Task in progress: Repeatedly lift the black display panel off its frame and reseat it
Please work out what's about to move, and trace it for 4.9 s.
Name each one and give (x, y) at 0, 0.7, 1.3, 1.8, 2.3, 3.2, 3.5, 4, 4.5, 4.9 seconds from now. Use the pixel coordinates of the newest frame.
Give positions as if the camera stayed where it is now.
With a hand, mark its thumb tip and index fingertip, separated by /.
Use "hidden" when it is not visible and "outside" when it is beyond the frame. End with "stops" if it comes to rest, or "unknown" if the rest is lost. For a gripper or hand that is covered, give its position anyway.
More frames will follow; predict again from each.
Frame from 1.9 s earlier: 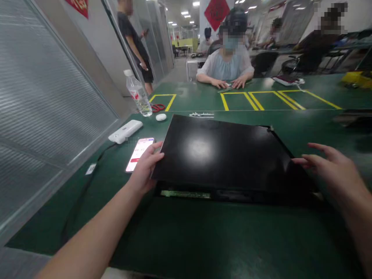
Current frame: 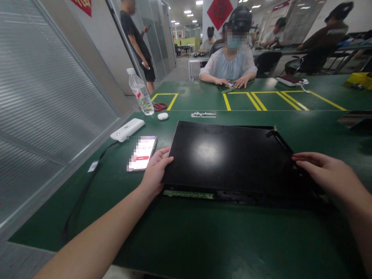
left hand: (176, 158)/(172, 150) (176, 158)/(172, 150) (176, 159)/(174, 146) (176, 158)/(174, 148) (175, 164)/(174, 154) (175, 163)/(176, 154) (176, 163)/(177, 156) (185, 175)/(189, 159) (183, 186)/(193, 176) (183, 186)/(191, 183)
right hand: (298, 162)/(294, 160) (296, 163)/(294, 160) (297, 162)/(293, 159) (299, 162)/(294, 161) (300, 162)/(295, 161) (299, 163)/(295, 162) (298, 162)/(296, 163) (297, 162)/(295, 160) (290, 163)/(286, 159) (287, 164)/(285, 161)

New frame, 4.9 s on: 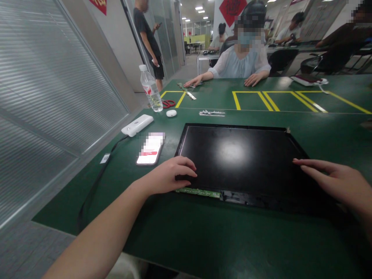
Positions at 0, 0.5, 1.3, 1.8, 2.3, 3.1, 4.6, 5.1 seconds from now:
left hand: (190, 182)/(198, 180) (190, 181)/(199, 181) (181, 159)/(177, 150) (177, 157)/(182, 154) (178, 153)/(180, 143) (183, 153)/(173, 140) (188, 156)/(186, 141) (188, 155)/(186, 141)
right hand: (300, 168)/(297, 164) (301, 167)/(295, 164) (312, 166)/(311, 164) (311, 166)/(307, 166) stops

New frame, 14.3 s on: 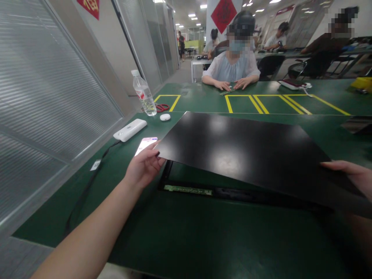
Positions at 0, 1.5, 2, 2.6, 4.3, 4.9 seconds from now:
black display panel: (247, 150) (226, 147) (227, 150) (228, 151) (231, 154) (230, 155)
left hand: (160, 152)/(164, 141) (171, 164)/(166, 150) (171, 164)/(167, 150) (174, 165)/(169, 152) (176, 162)/(176, 150) (177, 162)/(175, 150)
right hand: (316, 167)/(319, 165) (310, 156)/(303, 154) (311, 157)/(305, 154) (307, 159)/(304, 156) unknown

